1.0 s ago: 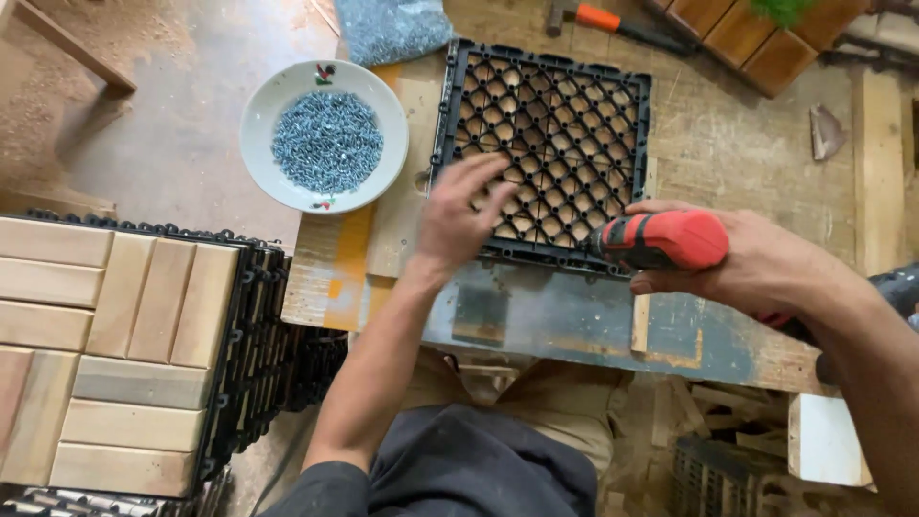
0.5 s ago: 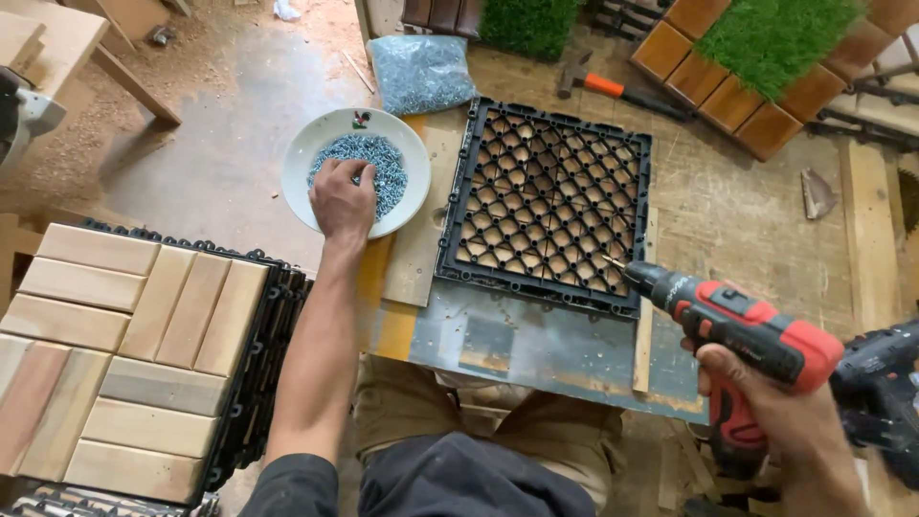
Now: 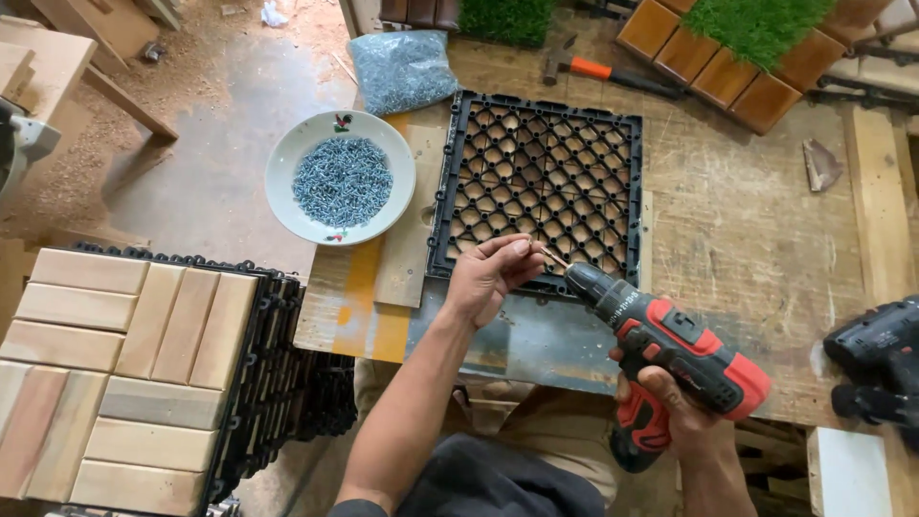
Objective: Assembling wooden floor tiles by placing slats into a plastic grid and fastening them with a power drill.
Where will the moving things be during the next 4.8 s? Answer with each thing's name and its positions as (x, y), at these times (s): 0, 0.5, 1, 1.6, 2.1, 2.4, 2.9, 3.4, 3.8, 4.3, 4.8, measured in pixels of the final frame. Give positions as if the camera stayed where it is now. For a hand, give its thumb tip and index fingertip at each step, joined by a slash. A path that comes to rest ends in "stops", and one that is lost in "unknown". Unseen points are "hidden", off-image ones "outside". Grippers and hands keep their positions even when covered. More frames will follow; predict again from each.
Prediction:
red and black cordless drill: (675, 359) (719, 383) (769, 296) (728, 249) (768, 223) (637, 173) (571, 169) (564, 207) (561, 230) (690, 274) (717, 328)
black plastic grid tile with wooden slats: (537, 194) (537, 194) (537, 194) (537, 194) (537, 194) (544, 192) (540, 201) (539, 232) (536, 257) stops
small metal screw: (537, 247) (563, 289) (626, 259) hidden hidden hidden hidden hidden hidden hidden hidden
left hand: (523, 247)/(529, 237) (558, 286)/(566, 280) (615, 284)/(597, 214) (614, 286)/(596, 217) (558, 222)/(539, 172) (544, 213)/(514, 149) (541, 215)/(512, 151) (535, 253)/(506, 181) (521, 262)/(493, 202) (349, 172)/(345, 170) (561, 208)/(566, 205)
right hand: (648, 367)/(627, 350) (682, 405)/(701, 321) (715, 306)/(743, 321) (672, 273)/(676, 262) (715, 257)/(753, 165) (636, 203)/(671, 123) (597, 206)/(579, 126) (575, 234)/(571, 160) (578, 258)/(571, 182) (646, 294)/(711, 217) (692, 337)/(687, 323)

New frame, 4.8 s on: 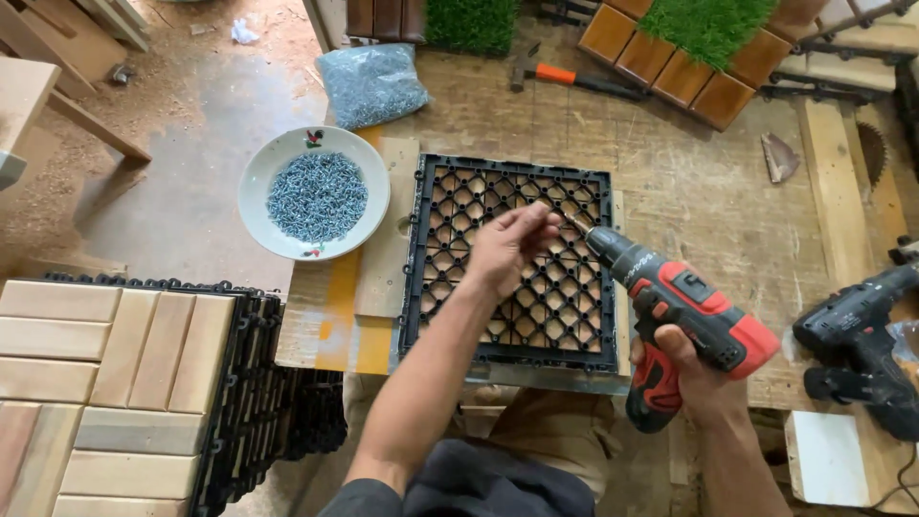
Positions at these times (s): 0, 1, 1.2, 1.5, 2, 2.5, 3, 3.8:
red and black cordless drill: (686, 319) (754, 293) (730, 279) (706, 254) (670, 263) (723, 259) (707, 308) (696, 336)
small metal screw: (556, 210) (609, 262) (603, 263) hidden hidden hidden hidden hidden
left hand: (535, 210)/(541, 208) (595, 307)/(576, 216) (596, 309)/(577, 217) (597, 310)/(576, 218) (594, 311)/(575, 221) (348, 192)/(332, 181) (343, 189)/(339, 188) (560, 225)/(572, 232)
right hand: (663, 329)/(659, 316) (705, 306)/(721, 311) (682, 296)/(698, 302) (653, 282)/(683, 291) (635, 300)/(624, 238) (692, 270)/(699, 255) (677, 315)/(679, 300) (675, 334)/(662, 328)

